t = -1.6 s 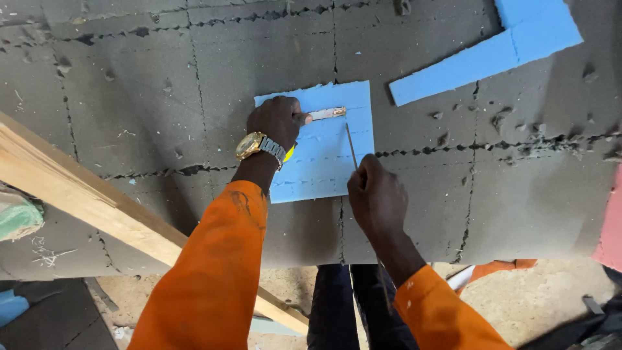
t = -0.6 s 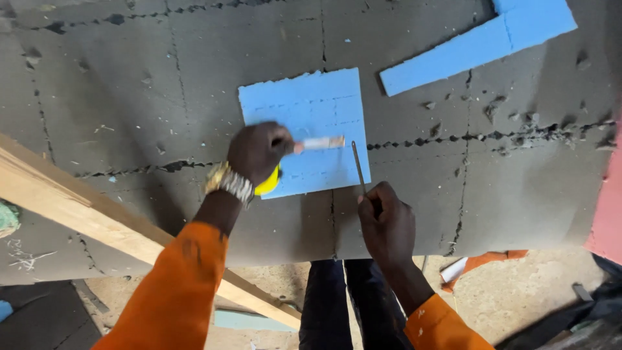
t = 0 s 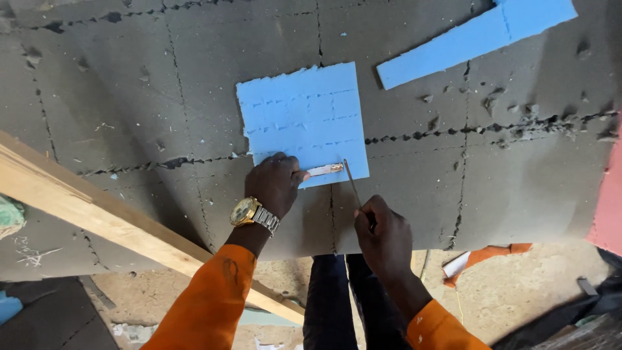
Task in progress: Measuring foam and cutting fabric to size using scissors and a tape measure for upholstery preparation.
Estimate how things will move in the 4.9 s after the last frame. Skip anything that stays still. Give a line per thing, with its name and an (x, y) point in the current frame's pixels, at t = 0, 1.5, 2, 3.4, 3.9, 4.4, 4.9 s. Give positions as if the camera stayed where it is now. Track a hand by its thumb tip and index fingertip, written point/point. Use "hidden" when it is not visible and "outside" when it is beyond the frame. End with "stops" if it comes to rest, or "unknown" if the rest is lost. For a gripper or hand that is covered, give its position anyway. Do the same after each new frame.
yellow tape measure: (290, 179) (266, 207) (207, 139) stops
thin metal blade: (364, 220) (374, 228) (333, 220) (298, 253) (300, 237) (301, 249) (297, 254)
long wooden plank: (117, 220) (117, 220) (117, 220) (255, 233) (261, 216) (262, 210) (265, 210)
left hand: (304, 173)/(294, 180) (249, 160)/(263, 164) (176, 117)/(151, 100) (274, 210)/(214, 161) (278, 193)/(221, 151) (281, 194)/(221, 150) (289, 195)/(229, 145)
right hand: (362, 210)/(363, 219) (371, 222)/(373, 225) (330, 214)/(327, 207) (293, 241)/(293, 228) (283, 218)/(291, 204) (274, 222)/(289, 212) (281, 222)/(291, 225)

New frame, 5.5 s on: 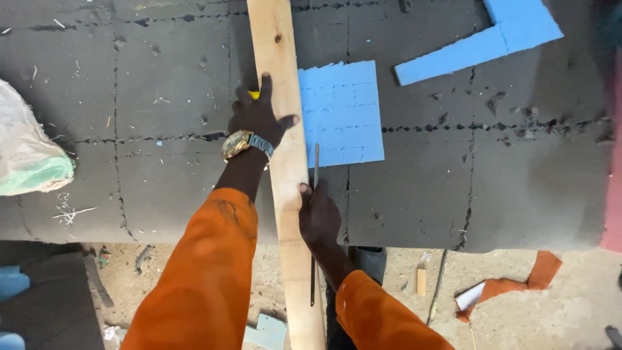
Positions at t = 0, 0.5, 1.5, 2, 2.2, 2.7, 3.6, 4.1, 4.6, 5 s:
yellow tape measure: (254, 95) (252, 114) (212, 118) stops
thin metal blade: (315, 222) (316, 226) (312, 233) (311, 233) (309, 234) (312, 233) (315, 229) (314, 219) (312, 144) (314, 190)
left hand: (296, 122)/(265, 73) (256, 136)/(241, 98) (295, 118)/(273, 75) (295, 132)/(275, 75) (294, 145)/(276, 79) (296, 146)/(277, 77) stops
right hand: (303, 181)/(309, 195) (302, 184)/(308, 198) (297, 194)/(305, 202) (298, 191)/(305, 202) (297, 192)/(304, 200) (297, 190)/(305, 198) (297, 190)/(307, 196) (309, 191)/(308, 204) (304, 107)/(304, 104) (305, 146)/(304, 145)

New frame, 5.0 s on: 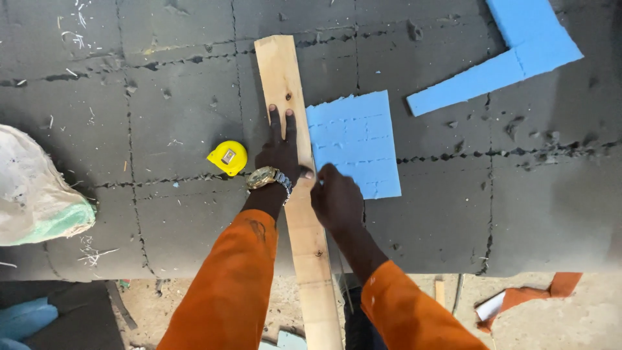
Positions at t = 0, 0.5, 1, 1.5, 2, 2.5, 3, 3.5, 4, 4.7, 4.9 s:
thin metal blade: (332, 228) (340, 274) (337, 311) (353, 330) (373, 287) (368, 284) (365, 287) (363, 285) (361, 286) (378, 249) (369, 187)
long wooden plank: (304, 211) (303, 211) (303, 212) (316, 224) (334, 222) (333, 223) (330, 222) (326, 217) (326, 219) (330, 214) (329, 215)
left hand: (311, 177)/(290, 112) (309, 178)/(289, 113) (318, 172)/(284, 114) (334, 178)/(300, 117) (342, 170)/(305, 111) (346, 172)/(310, 116) (343, 174)/(310, 117) (332, 172)/(304, 118) (336, 174)/(306, 118) stops
right hand: (321, 184)/(320, 183) (340, 259)/(341, 256) (317, 291)/(333, 281) (337, 312)/(342, 302) (351, 258)/(350, 265) (354, 254)/(346, 253) (350, 256)/(342, 251) (346, 252)/(341, 253) (343, 251)/(338, 255) (367, 211)/(355, 225) (356, 161)/(355, 148)

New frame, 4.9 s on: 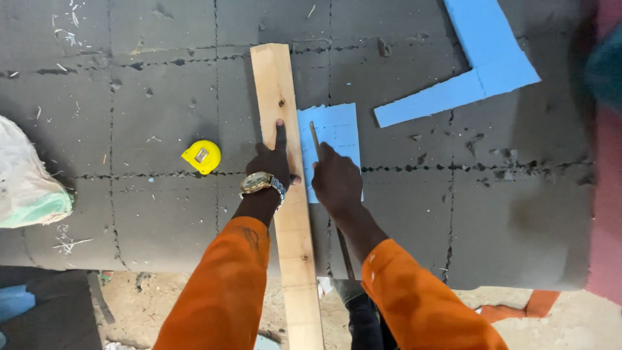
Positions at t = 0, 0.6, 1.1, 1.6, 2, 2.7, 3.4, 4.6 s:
thin metal blade: (330, 192) (319, 225) (333, 275) (319, 304) (326, 272) (345, 273) (346, 271) (340, 273)
long wooden plank: (293, 216) (291, 214) (292, 216) (293, 218) (296, 212) (315, 219) (315, 218) (310, 216)
left hand: (301, 181)/(279, 121) (301, 182)/(279, 122) (299, 181)/(280, 122) (311, 175)/(279, 121) (320, 172)/(289, 110) (331, 184)/(301, 126) (329, 179)/(299, 125) (317, 187)/(299, 123)
right hand: (318, 165)/(320, 153) (310, 185)/(307, 180) (322, 258)/(321, 251) (307, 278)/(310, 289) (309, 244)/(309, 258) (330, 239)/(324, 256) (331, 237)/(326, 249) (326, 236)/(322, 244)

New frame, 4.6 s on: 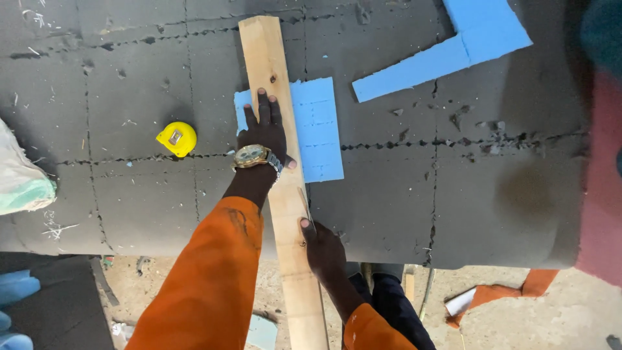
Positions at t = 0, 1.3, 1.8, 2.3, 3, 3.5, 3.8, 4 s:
thin metal blade: (320, 253) (311, 164) (325, 268) (326, 272) (341, 283) (350, 284) (344, 283) (344, 282)
long wooden plank: (289, 196) (290, 193) (290, 193) (292, 197) (304, 206) (311, 208) (309, 205) (308, 204)
left hand: (296, 167)/(274, 99) (296, 167)/(274, 99) (296, 166)/(273, 98) (302, 156)/(270, 98) (320, 158)/(290, 106) (323, 160)/(293, 113) stops
right hand: (303, 216)/(303, 225) (304, 121)/(305, 125) (326, 252)/(323, 257) (311, 243)/(323, 254) (329, 268)/(329, 277) (338, 264)/(335, 273) (334, 261)/(332, 270) (334, 261)/(330, 271)

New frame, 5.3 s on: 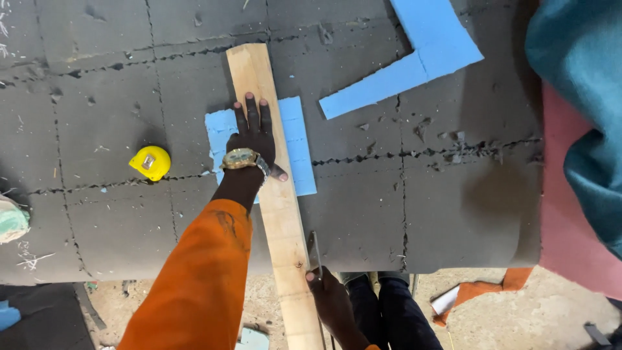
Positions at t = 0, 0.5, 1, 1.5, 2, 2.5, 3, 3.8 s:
thin metal blade: (325, 294) (309, 199) (301, 181) (313, 264) (323, 287) (346, 292) (352, 265) (224, 201)
long wooden plank: (281, 217) (277, 212) (275, 204) (273, 207) (277, 237) outside outside outside
left hand: (287, 180)/(262, 100) (286, 178)/(265, 103) (286, 176)/(265, 103) (286, 176)/(264, 101) (285, 163)/(252, 104) (170, 277)/(53, 278) outside (96, 307)/(36, 322)
right hand: (309, 272)/(310, 284) (296, 152)/(297, 183) (282, 128)/(290, 139) (305, 238)/(316, 251) (312, 268)/(315, 279) (332, 282)/(330, 291) (327, 259)/(333, 267) (210, 202)/(217, 202)

